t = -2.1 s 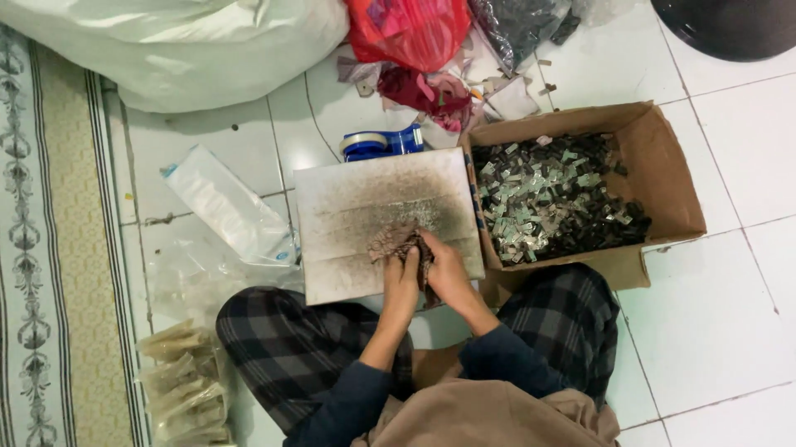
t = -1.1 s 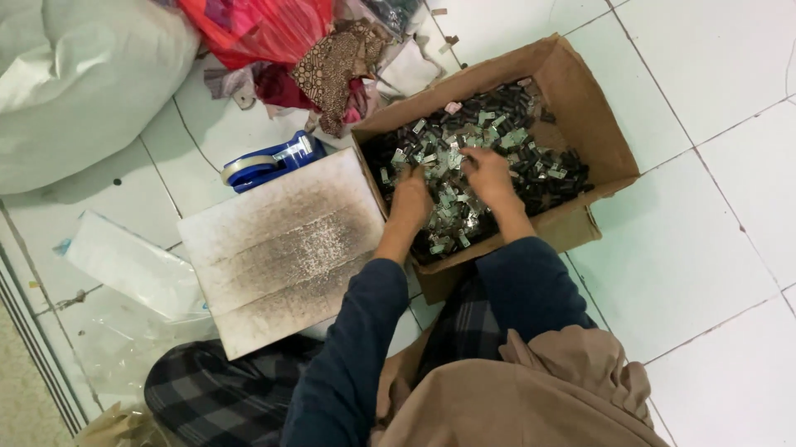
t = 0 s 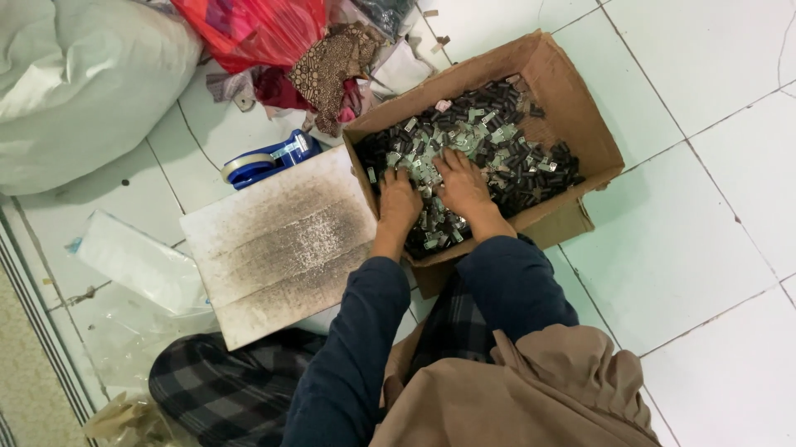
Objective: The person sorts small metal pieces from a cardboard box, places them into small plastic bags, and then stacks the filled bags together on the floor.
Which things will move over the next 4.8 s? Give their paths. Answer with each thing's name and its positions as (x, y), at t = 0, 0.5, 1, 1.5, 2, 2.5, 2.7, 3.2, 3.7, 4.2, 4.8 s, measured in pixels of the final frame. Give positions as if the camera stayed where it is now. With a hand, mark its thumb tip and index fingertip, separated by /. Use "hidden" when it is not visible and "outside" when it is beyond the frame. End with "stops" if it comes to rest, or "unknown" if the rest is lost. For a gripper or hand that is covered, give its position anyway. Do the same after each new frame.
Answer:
bunch of small metal pieces: hidden hidden (441, 179) (446, 184) (445, 182) (437, 178) (435, 178) (433, 169) (323, 229) (295, 240) (295, 240)
left hand: (416, 193)/(407, 171) (426, 207)/(423, 183) (424, 183)/(429, 164) (425, 182)/(431, 165) (423, 179)/(428, 165) (421, 178)/(425, 165) (420, 178)/(424, 164) (411, 176)/(416, 162) (273, 241)/(287, 223) (268, 231)/(277, 212) (420, 207)/(410, 183)
right hand: (437, 187)/(435, 160) (439, 194)/(428, 189) (455, 175)/(452, 165) (462, 190)/(455, 169) (461, 194)/(451, 167) (448, 186)/(444, 178) (446, 191)/(442, 180) (442, 183)/(441, 179) (336, 236)/(334, 227) (368, 196)/(360, 192) (439, 200)/(431, 178)

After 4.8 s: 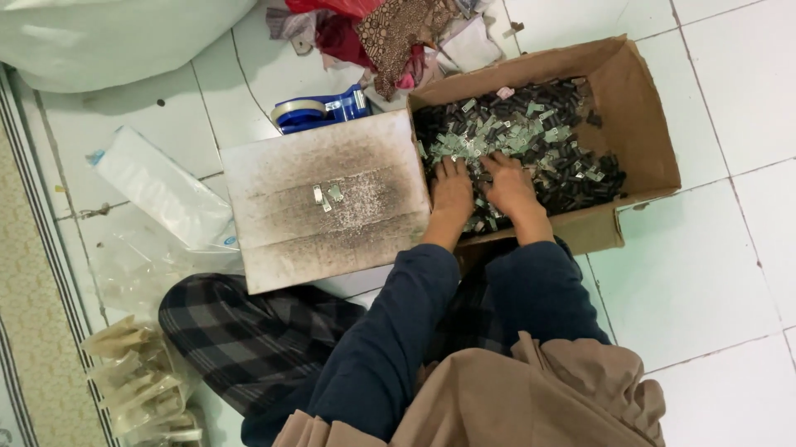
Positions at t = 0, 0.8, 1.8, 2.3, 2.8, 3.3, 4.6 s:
bunch of small metal pieces: hidden (482, 162) (488, 167) (487, 167) (475, 166) (481, 162) (315, 208)
left hand: (463, 187)/(458, 160) (472, 164)/(478, 148) (477, 156)/(480, 151) (481, 158)/(481, 152) (476, 156)/(480, 153) (477, 153)/(480, 147) (470, 188)/(474, 178)
right hand: (485, 184)/(481, 159) (499, 166)/(494, 155) (509, 170)/(500, 146) (505, 169)/(496, 152) (485, 192)/(482, 188) (491, 170)/(491, 167) (489, 177)/(488, 166)

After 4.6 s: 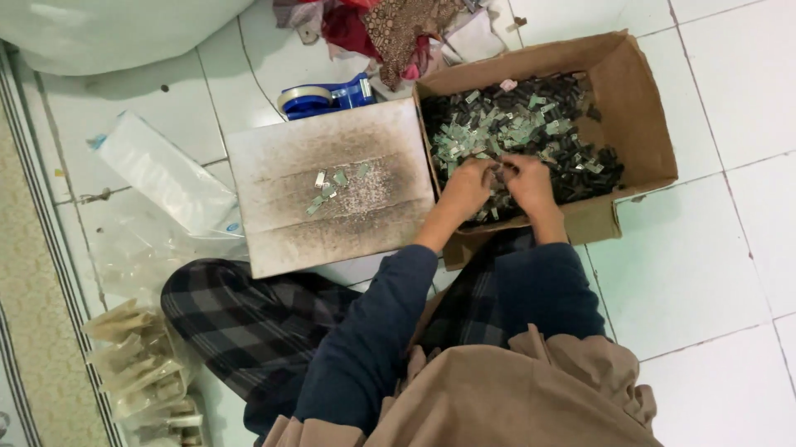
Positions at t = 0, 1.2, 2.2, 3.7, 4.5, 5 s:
bunch of small metal pieces: hidden (493, 164) (499, 162) (497, 158) (347, 189) (345, 200)
left hand: (482, 179)/(485, 170) (482, 167)/(488, 164) (493, 160)/(494, 161) (489, 154)/(491, 153) (326, 196)/(322, 189) (408, 175)/(409, 162)
right hand: (500, 170)/(500, 159) (502, 168)/(503, 162) (509, 163)/(507, 156) (509, 161)/(510, 155) (353, 193)/(348, 179) (468, 157)/(466, 148)

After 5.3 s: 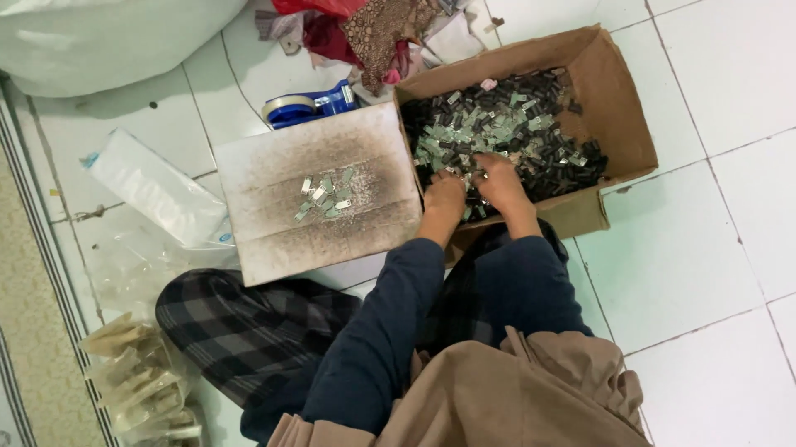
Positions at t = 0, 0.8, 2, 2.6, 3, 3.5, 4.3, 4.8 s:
left hand: (458, 191)/(456, 184) (453, 191)/(454, 188) (465, 157)/(468, 159) (465, 156)/(469, 157) (468, 159)/(471, 158) stops
right hand: (475, 179)/(474, 158) (478, 185)/(471, 182) (487, 163)/(485, 151) (484, 165)/(484, 153) (476, 168)/(476, 159) (486, 161)/(486, 158) (485, 162)/(486, 153) (473, 182)/(472, 176)

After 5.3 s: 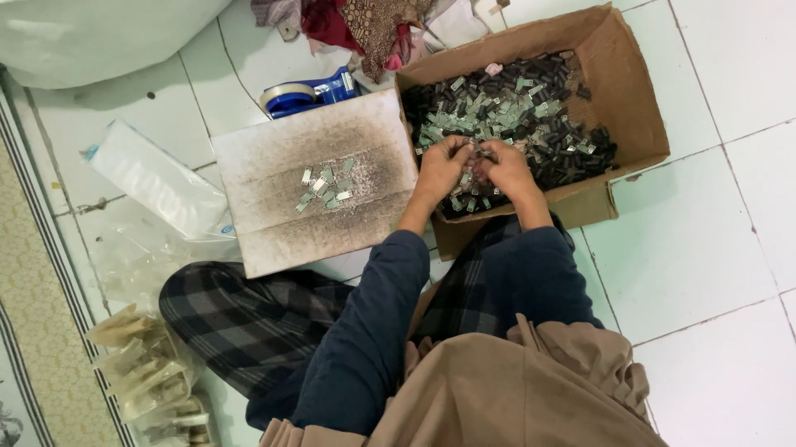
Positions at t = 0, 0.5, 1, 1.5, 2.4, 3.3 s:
bunch of small metal pieces: (317, 180) (317, 180) (317, 180) (317, 180) (303, 200) (284, 215)
bunch of small metal pieces: (474, 150) (484, 142) (486, 139) (415, 162) hidden hidden
left hand: (469, 149)/(472, 148) (466, 147)/(470, 145) (466, 146)/(470, 144) (396, 172)/(398, 160) (319, 209)/(315, 208) (238, 238)/(221, 233)
right hand: (477, 166)/(472, 152) (492, 145)/(490, 137) (495, 141)/(493, 130) (432, 162)/(418, 148) (326, 192)/(312, 185) (215, 258)/(219, 255)

